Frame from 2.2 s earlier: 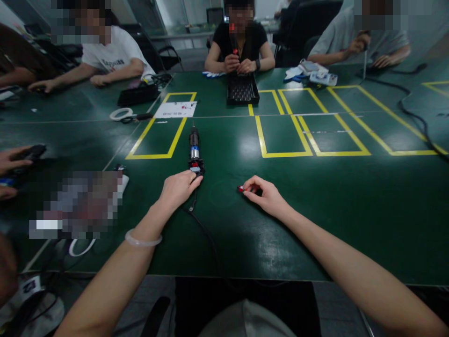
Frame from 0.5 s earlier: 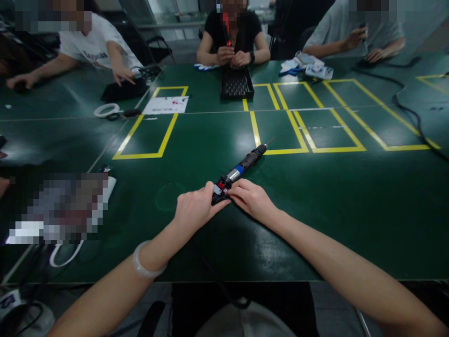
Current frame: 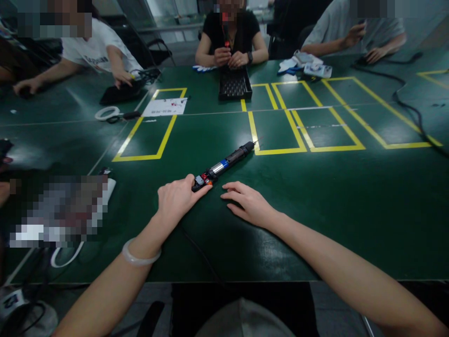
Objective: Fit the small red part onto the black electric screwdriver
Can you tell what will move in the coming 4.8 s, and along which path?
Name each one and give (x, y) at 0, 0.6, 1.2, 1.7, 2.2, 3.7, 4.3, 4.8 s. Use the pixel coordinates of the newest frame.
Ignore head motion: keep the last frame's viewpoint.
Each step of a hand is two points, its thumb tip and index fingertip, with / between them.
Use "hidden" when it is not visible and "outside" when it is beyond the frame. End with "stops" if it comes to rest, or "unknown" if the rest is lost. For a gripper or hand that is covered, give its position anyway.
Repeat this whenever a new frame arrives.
black electric screwdriver: (220, 168) (171, 145) (162, 143) (160, 145) (160, 145) (170, 143) (199, 156) (235, 176)
small red part: (209, 183) (167, 157) (157, 154) (199, 167) (224, 200) (231, 196) stops
left hand: (211, 186)/(191, 186) (171, 159)/(153, 169) (161, 156)/(153, 154) (198, 171)/(200, 165) (224, 204)/(221, 201) (177, 165)/(169, 173) (206, 186)/(199, 189) (220, 207)/(213, 207)
right hand: (229, 205)/(220, 200) (229, 207)/(223, 203) (229, 206)/(223, 202) (230, 202)/(223, 200) (230, 203)/(227, 199) (232, 199)/(237, 196) (234, 197)/(239, 193) (235, 200)/(235, 200)

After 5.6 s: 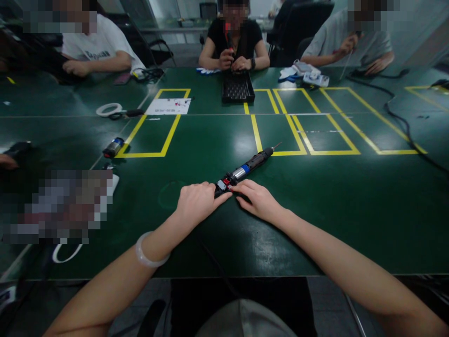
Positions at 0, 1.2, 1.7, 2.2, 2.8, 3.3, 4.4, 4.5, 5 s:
black electric screwdriver: (241, 172) (223, 162) (175, 144) (164, 142) stops
small red part: (230, 188) (211, 175) (166, 157) (158, 154) (208, 177) (228, 193) (232, 198) stops
left hand: (230, 194)/(210, 195) (214, 178)/(194, 182) (172, 160)/(152, 170) (164, 155)/(152, 154) (208, 178)/(212, 174) (226, 197)/(228, 189) (228, 201)/(226, 196) (220, 190)/(219, 188) (157, 164)/(148, 172)

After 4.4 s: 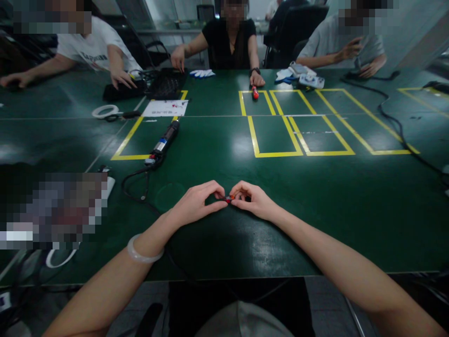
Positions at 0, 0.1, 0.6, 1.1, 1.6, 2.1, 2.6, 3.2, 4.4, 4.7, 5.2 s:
black electric screwdriver: (161, 146) (161, 146) (162, 146) (175, 149) (214, 161) (241, 180) (240, 178) (240, 177) (179, 144) (162, 141) (163, 141)
small red part: (229, 199) (229, 198) (231, 197) (234, 194) (235, 192) (235, 200) (231, 196) (229, 193) (169, 157) (156, 152) (157, 150)
left hand: (225, 203)/(223, 198) (216, 191)/(216, 189) (154, 167)/(144, 174) (184, 171)/(176, 180) (210, 189)/(201, 194) (222, 206)/(211, 212) (220, 205)/(210, 207) (230, 200)/(209, 200) (178, 157)/(160, 166) (161, 153)/(143, 154) (162, 152)/(155, 152)
right hand: (231, 203)/(231, 197) (232, 201)/(232, 196) (234, 199)/(234, 195) (234, 198)/(240, 195) (236, 197)/(239, 195) (236, 204)/(235, 204) (236, 200)/(233, 201) (231, 196)/(229, 198) (234, 202)/(228, 200) stops

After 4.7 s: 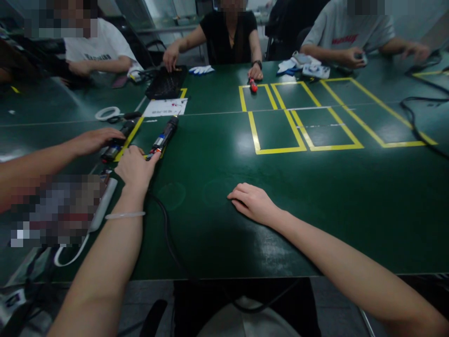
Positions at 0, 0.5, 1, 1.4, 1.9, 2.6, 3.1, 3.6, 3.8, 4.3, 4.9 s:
black electric screwdriver: (161, 140) (161, 141) (161, 141) (161, 141) (161, 141) (161, 141) (162, 142) (176, 145) (190, 150) (232, 166) (239, 171)
small red part: (156, 152) (157, 150) (201, 163) (227, 195) (229, 195) (231, 195) (233, 194) (232, 192) (233, 190) stops
left hand: (161, 153)/(143, 155) (161, 152)/(155, 152) (201, 167)/(204, 164) (228, 199)/(227, 196) (229, 200)/(230, 195) (221, 190)/(219, 186) (156, 161)/(144, 165) (185, 167)/(179, 173) (200, 175)/(193, 180) (222, 199)/(213, 199) (224, 200)/(215, 199)
right hand: (234, 201)/(229, 200) (233, 201)/(229, 201) (234, 199)/(229, 199) (231, 198)/(232, 194) (233, 192)/(234, 195) (232, 196)/(235, 193) (234, 195)/(236, 192) (234, 195)/(233, 189) (236, 195)/(234, 188) (241, 192)/(237, 188) (238, 193)/(234, 193)

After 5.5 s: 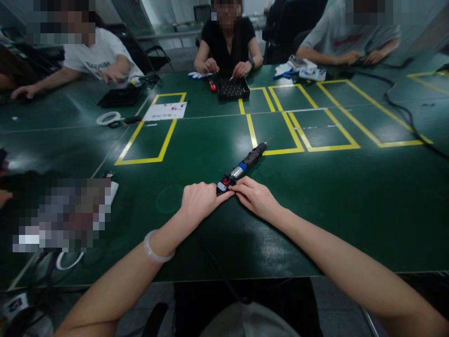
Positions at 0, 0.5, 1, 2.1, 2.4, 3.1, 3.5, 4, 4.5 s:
black electric screwdriver: (238, 171) (234, 166) (195, 149) (158, 145) (157, 145) (157, 145) (157, 145) (157, 145) (164, 146)
small red part: (231, 187) (222, 180) (188, 162) (153, 157) (145, 154) (221, 193) (227, 202) (235, 187) (241, 182)
left hand: (233, 193)/(211, 195) (223, 183)/(202, 185) (191, 165)/(174, 175) (157, 160)/(150, 158) (150, 157)/(146, 155) (221, 197)/(224, 192) (226, 207)/(231, 204) (183, 168)/(179, 161) (166, 167)/(156, 176)
right hand: (237, 194)/(229, 191) (237, 199)/(230, 193) (236, 200)/(231, 197) (235, 200)/(230, 197) (236, 200)/(230, 197) (233, 200)/(228, 194) (229, 208)/(230, 205) (237, 188)/(240, 187) (244, 178)/(245, 182)

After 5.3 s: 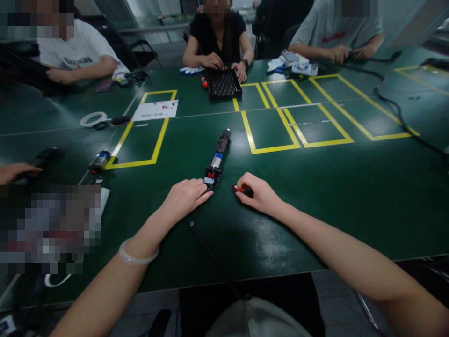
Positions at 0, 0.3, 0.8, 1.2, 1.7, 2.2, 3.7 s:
black electric screwdriver: (217, 162) (235, 173) (237, 174) (238, 174) (231, 167) (179, 146) (158, 145)
small red part: (236, 188) (234, 194) (230, 194) (229, 190) (218, 180) (173, 158) (222, 191)
left hand: (212, 193)/(203, 196) (220, 205)/(211, 205) (221, 204)/(210, 205) (229, 202)/(209, 200) (220, 185)/(200, 186) (179, 163)/(161, 171) (222, 194)/(224, 193)
right hand: (239, 194)/(238, 193) (237, 198)/(235, 198) (234, 198)/(232, 196) (232, 194)/(231, 196) (236, 197)/(228, 190) (236, 197)/(230, 193) (234, 194)/(232, 194)

